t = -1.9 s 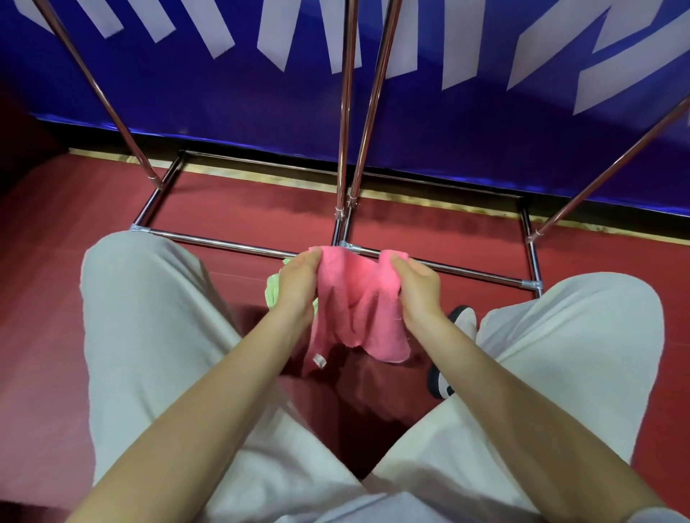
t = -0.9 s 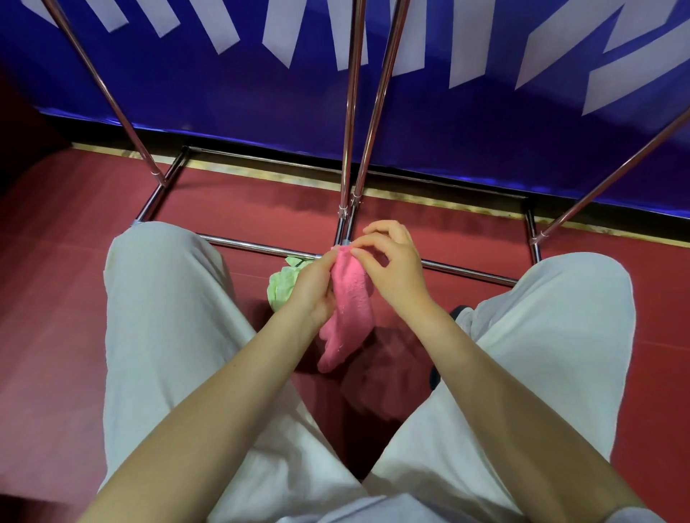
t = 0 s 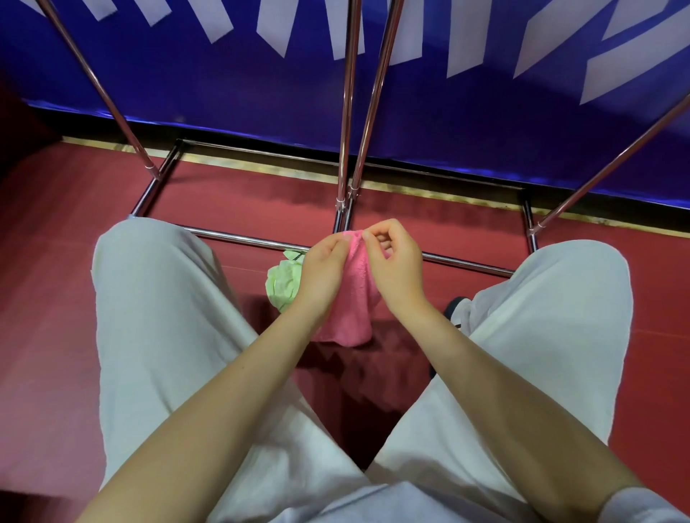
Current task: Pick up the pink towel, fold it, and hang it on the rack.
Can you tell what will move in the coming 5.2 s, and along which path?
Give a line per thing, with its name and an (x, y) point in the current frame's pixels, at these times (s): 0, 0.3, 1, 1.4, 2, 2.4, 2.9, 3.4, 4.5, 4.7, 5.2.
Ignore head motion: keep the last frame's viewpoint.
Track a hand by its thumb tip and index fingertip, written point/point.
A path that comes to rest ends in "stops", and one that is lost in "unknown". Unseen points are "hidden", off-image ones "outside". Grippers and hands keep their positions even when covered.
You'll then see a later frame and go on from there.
pink towel: (351, 293) (349, 307) (336, 279) (353, 301) (358, 276) (367, 288) (359, 291) (356, 293) (359, 293) (343, 276) (322, 262)
left hand: (346, 240)/(362, 236) (367, 244)/(375, 241) (316, 232)/(326, 228) (352, 253)/(363, 248) (324, 230)/(333, 225) (315, 233)/(325, 231) (333, 240)/(341, 240) (343, 239)/(355, 235) (345, 237)/(348, 222) (324, 225)/(330, 217) (298, 212)/(308, 206)
right hand: (367, 236)/(367, 239) (370, 241)/(370, 245) (367, 280)/(370, 275) (395, 279)/(398, 267) (417, 256)/(418, 252) (411, 252)/(415, 260) (386, 253)/(398, 267) (367, 245)/(356, 249) (377, 219)/(366, 222) (363, 229)/(353, 227) (326, 286)/(323, 282)

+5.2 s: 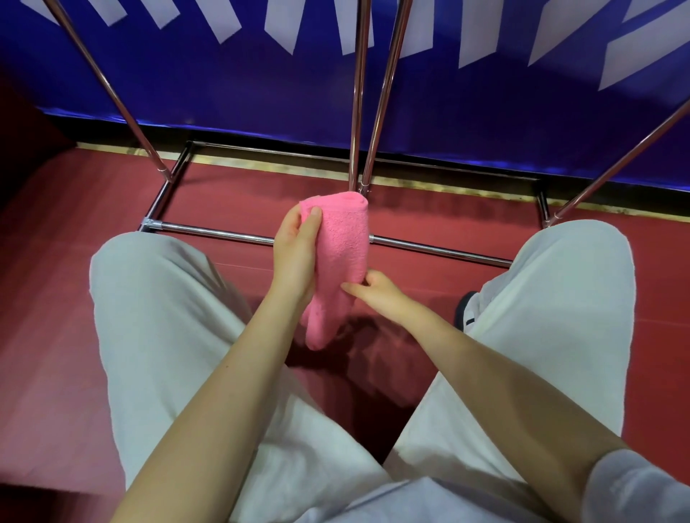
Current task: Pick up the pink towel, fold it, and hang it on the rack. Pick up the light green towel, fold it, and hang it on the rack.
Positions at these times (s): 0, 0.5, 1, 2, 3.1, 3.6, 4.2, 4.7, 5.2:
pink towel: (339, 261) (309, 267) (371, 296) outside outside outside outside outside hidden
left hand: (314, 211)/(324, 205) (246, 213)/(254, 211) (313, 267)/(314, 253) outside outside outside outside outside (296, 180)/(312, 183)
right hand: (342, 285)/(339, 281) (337, 259)/(339, 270) (368, 257)/(368, 266) outside outside outside outside outside (358, 196)/(355, 196)

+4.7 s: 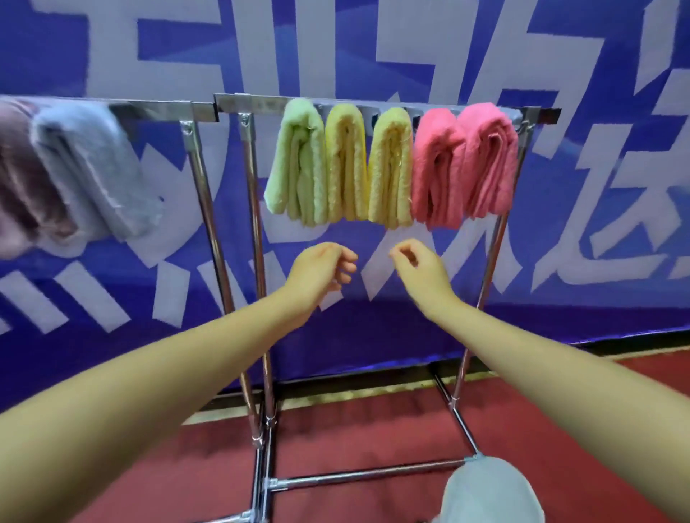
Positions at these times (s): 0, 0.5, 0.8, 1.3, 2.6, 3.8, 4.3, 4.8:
left hand: (339, 256)/(355, 261) (154, 485)/(171, 484) outside outside (222, 491)/(208, 514) outside outside outside
right hand: (394, 254)/(389, 258) (231, 475)/(223, 482) outside outside (271, 446)/(274, 461) outside (255, 496)/(261, 515) (302, 474)/(305, 496)

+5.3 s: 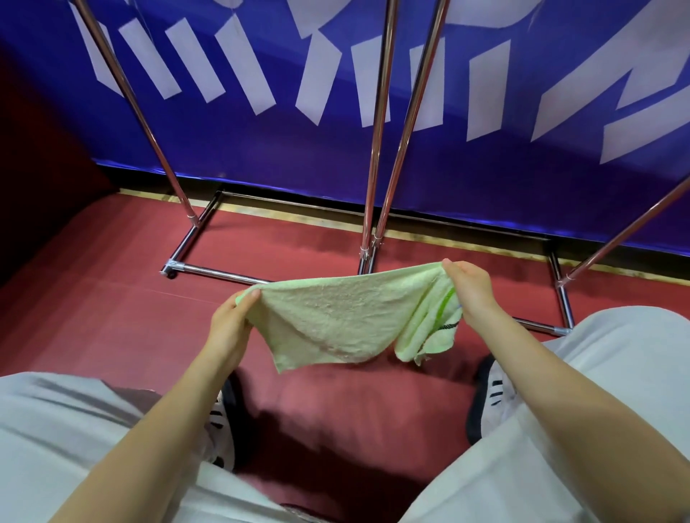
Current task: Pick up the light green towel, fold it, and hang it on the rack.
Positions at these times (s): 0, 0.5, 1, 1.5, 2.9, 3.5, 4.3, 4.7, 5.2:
light green striped towel: (350, 315) (346, 315) (346, 338) (382, 336) (363, 352) (373, 333) (377, 314) (384, 351) (353, 329)
left hand: (259, 292)/(266, 293) (255, 284)/(262, 274) (304, 275)/(326, 283) (358, 283)/(370, 303) (349, 269)/(361, 286) (342, 275)/(361, 278) (362, 277)/(383, 276) (370, 282)/(394, 290) (326, 274)/(342, 279)
right hand: (443, 261)/(437, 272) (411, 271)/(415, 284) (371, 290)/(356, 285) (385, 276)/(376, 275) (393, 277)/(389, 282) (372, 277)/(381, 282) (382, 266)/(387, 276) (385, 275)/(393, 287) (357, 305)/(363, 308)

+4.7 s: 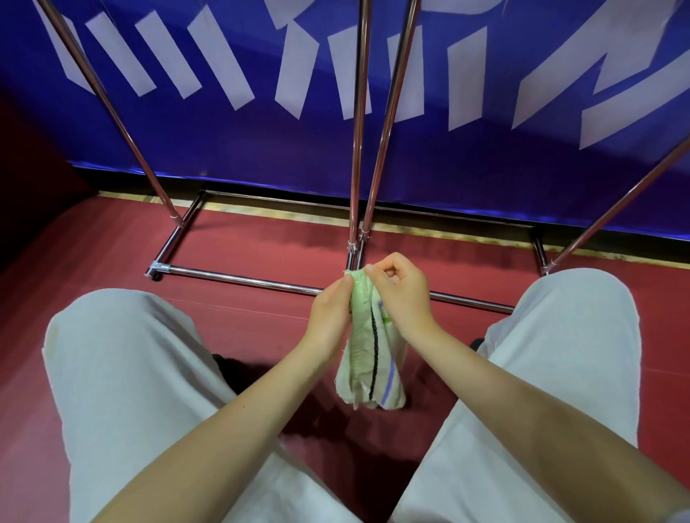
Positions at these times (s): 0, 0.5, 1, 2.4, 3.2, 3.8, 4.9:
light green striped towel: (370, 343) (338, 322) (306, 340) (309, 312) (312, 313) (325, 323) (359, 316)
left hand: (353, 274)/(378, 281) (309, 269)/(325, 273) (240, 259)/(253, 260) (208, 254)/(217, 263) (209, 273)/(221, 270) (271, 277)/(281, 283) (339, 263)/(363, 270)
right hand: (368, 266)/(376, 278) (342, 298)/(347, 300) (337, 355)/(358, 369) (397, 279)/(401, 277) (396, 258)/(400, 263) (379, 276)/(383, 281) (362, 268)/(363, 268)

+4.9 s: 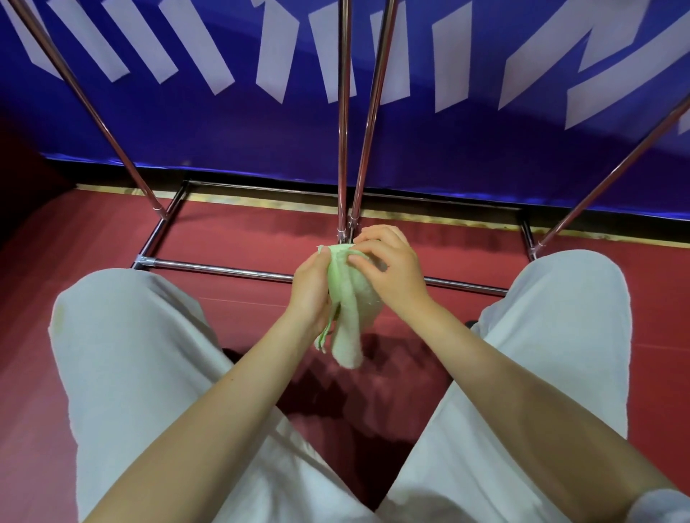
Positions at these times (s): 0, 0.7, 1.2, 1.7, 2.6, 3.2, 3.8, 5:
light green striped towel: (349, 302) (352, 309) (329, 303) (329, 306) (325, 286) (343, 315) (331, 300) (316, 267)
left hand: (327, 249)/(352, 255) (348, 251)/(363, 247) (301, 242)/(312, 235) (305, 252)/(314, 256) (278, 231)/(291, 230) (303, 263)/(311, 254) (312, 244)/(318, 236) (290, 232)/(296, 219)
right hand: (350, 253)/(352, 254) (352, 253)/(352, 256) (341, 267)/(346, 255) (355, 265)/(363, 265) (362, 249)/(374, 255) (353, 250)/(367, 261) (329, 253)/(326, 255) (312, 293)/(312, 285)

